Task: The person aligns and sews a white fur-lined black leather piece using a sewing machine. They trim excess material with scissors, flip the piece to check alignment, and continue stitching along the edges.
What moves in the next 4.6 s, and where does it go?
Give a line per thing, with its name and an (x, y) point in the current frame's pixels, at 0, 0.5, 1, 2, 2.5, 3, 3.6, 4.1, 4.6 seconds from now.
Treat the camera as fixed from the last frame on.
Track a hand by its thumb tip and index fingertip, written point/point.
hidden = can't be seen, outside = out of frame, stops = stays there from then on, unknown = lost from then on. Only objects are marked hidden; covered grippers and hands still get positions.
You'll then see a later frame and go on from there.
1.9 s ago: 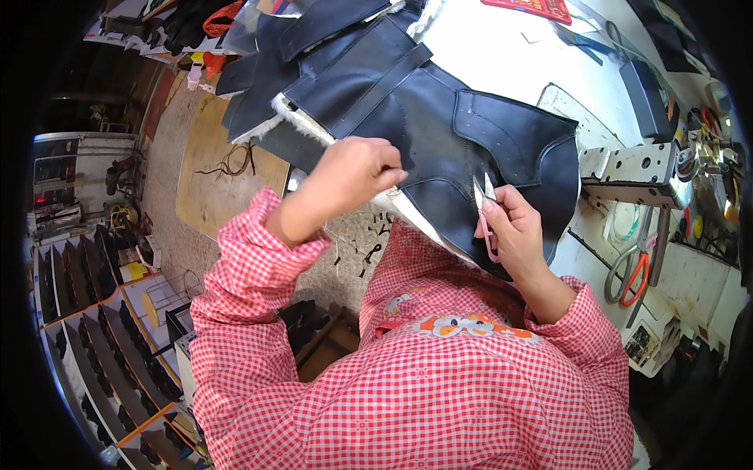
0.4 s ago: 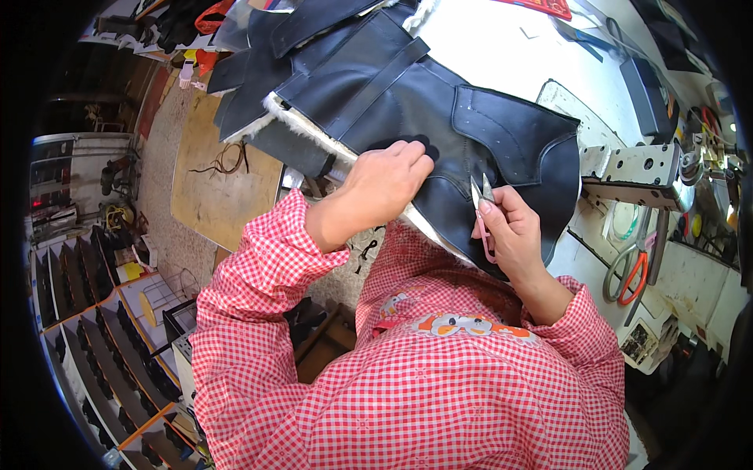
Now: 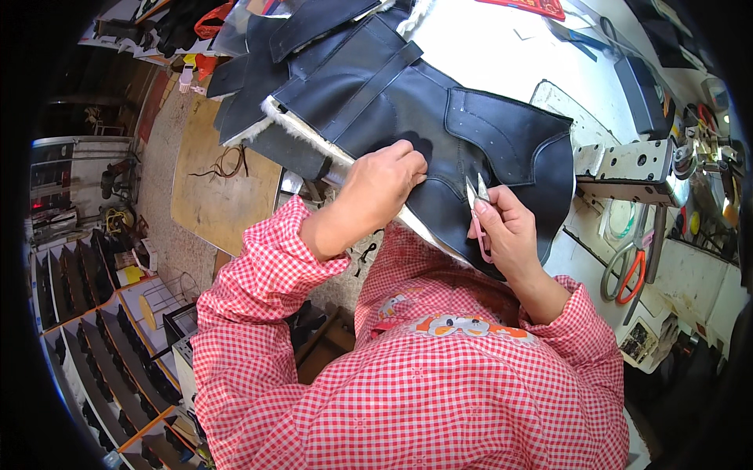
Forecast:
left hand: (419, 174)/(415, 170) (418, 181)/(420, 176) (418, 162)/(416, 156) (414, 175)/(413, 170) (418, 177)/(421, 171) (409, 178)/(405, 173) (416, 189)/(419, 182) (430, 175)/(425, 165) (427, 168)/(423, 159)

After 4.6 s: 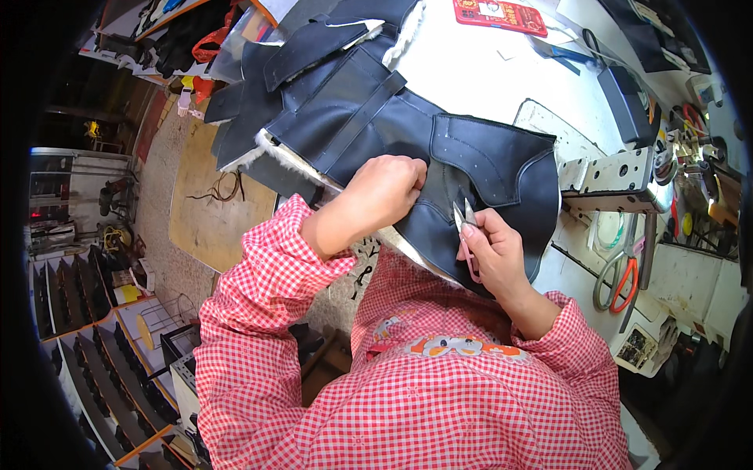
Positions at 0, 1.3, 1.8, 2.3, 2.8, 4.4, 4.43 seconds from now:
pink thread snips: (467, 237) (456, 236) (464, 226) (465, 177) (457, 182) (464, 179) (465, 179)
left hand: (416, 192)/(411, 183) (396, 124)/(418, 90) (409, 120)/(379, 107) (451, 230)/(450, 187) (451, 230)/(460, 194) (432, 168)/(424, 171) (435, 175)/(427, 181)
right hand: (464, 226)/(461, 233) (450, 246)/(453, 242) (463, 235)/(470, 232) (464, 182)/(471, 182) (454, 184)/(465, 185) (460, 178)/(466, 183) (460, 179)/(466, 183)

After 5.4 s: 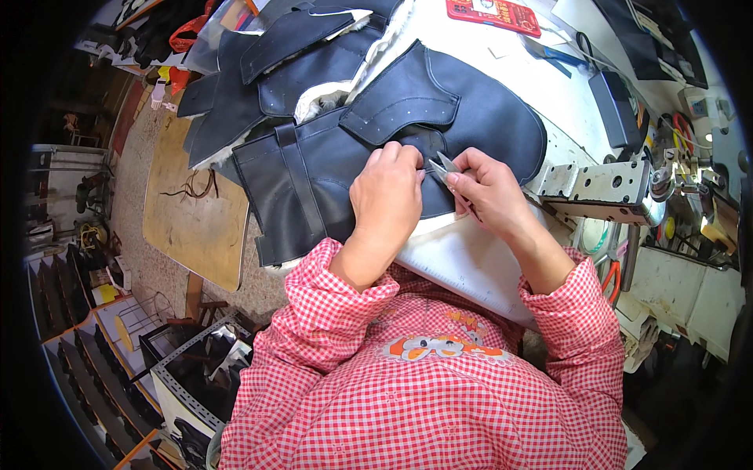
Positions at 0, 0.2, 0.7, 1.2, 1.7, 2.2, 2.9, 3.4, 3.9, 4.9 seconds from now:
pink thread snips: (451, 181) (455, 181) (450, 184) (449, 182) (464, 181) (461, 181) (473, 180) (474, 181) (472, 180) (468, 167)
left hand: (418, 172)/(413, 165) (420, 164)/(414, 163) (420, 211)/(416, 197) (414, 178)/(411, 163) (422, 163)/(421, 160) (416, 184)/(408, 175) (414, 153)/(414, 150) (406, 169)/(410, 162) (412, 168)/(407, 167) (418, 150)/(423, 152)
right hand: (446, 174)/(450, 181) (450, 171)/(453, 177) (444, 181)/(449, 187) (443, 175)/(450, 184) (456, 165)/(457, 171) (453, 170)/(454, 174) (465, 158)/(462, 165) (464, 159)/(460, 165) (462, 158)/(458, 165) (469, 173)/(475, 177)

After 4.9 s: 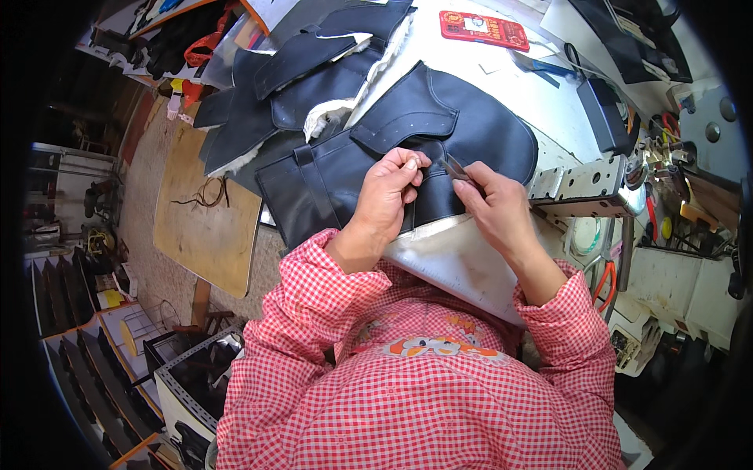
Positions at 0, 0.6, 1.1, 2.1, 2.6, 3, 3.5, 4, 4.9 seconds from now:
black leather piece with white fur lining: (394, 163) (393, 163) (395, 162) (394, 164) (394, 164) (387, 150) (381, 149) (388, 146) (415, 199)
pink thread snips: (459, 174) (446, 178) (480, 203) (488, 202) (541, 259) (542, 260) (547, 264) stops
left hand: (415, 160)/(420, 162) (419, 163)/(425, 164) (425, 218)/(424, 208) (449, 308)/(433, 296) (445, 244)/(455, 211) (425, 172)/(427, 157) (343, 160)/(343, 142) (364, 164)/(353, 134) (399, 213)/(390, 203)
right hand: (461, 180)/(467, 183) (443, 187)/(460, 183) (474, 209)/(488, 200) (484, 211)/(498, 206) (535, 266)/(550, 257) (537, 266)/(553, 252) (479, 284)/(508, 245) (479, 265)/(457, 230) (548, 272)/(552, 255)

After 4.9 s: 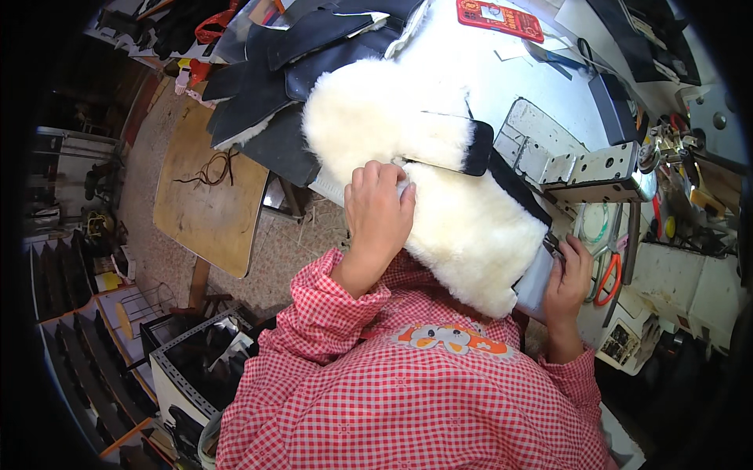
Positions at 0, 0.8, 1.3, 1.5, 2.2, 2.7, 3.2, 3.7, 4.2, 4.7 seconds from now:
black leather piece with white fur lining: (426, 179) (424, 178) (421, 176) stops
pink thread snips: (554, 249) (568, 256) (474, 219) (455, 190) (493, 125) (493, 125) (493, 125) (493, 125) (479, 108) hidden
left hand: (410, 191)/(402, 180) (399, 186)/(393, 181) (396, 178)/(389, 178) (352, 183)/(349, 187) (403, 180)/(400, 172) (385, 186)/(388, 166) (402, 174)/(399, 168) (383, 161)/(379, 159) (405, 197)/(402, 170) (439, 240)/(436, 186)
right hand: (556, 259)/(561, 242) (569, 260)/(571, 244) (476, 210)/(469, 203) (457, 178)/(453, 174) (433, 177)/(426, 160) (417, 201)/(420, 189) (431, 184)/(434, 177) (428, 186)/(431, 179) (486, 112)/(486, 101) (446, 145)/(446, 142)

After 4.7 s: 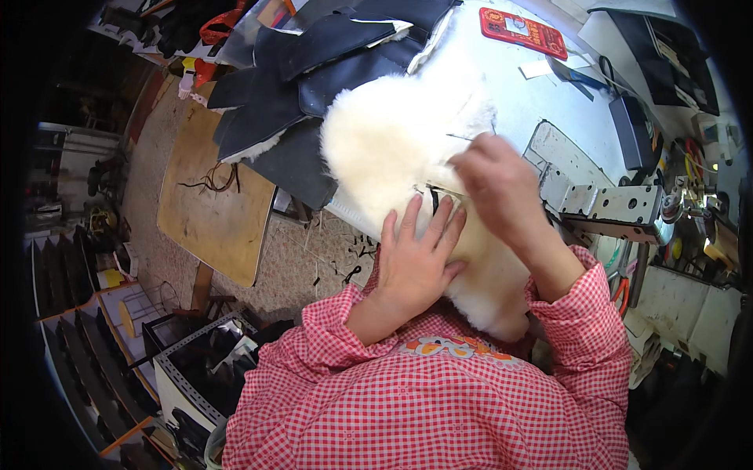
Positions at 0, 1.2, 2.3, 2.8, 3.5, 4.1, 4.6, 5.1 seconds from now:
left hand: (455, 264)/(456, 212) (446, 262)/(443, 211) stops
right hand: (469, 171)/(470, 168) (442, 189)/(447, 184) (451, 188)/(450, 186) (437, 188)/(439, 184) (448, 191)/(451, 187) (440, 188)/(444, 185) stops

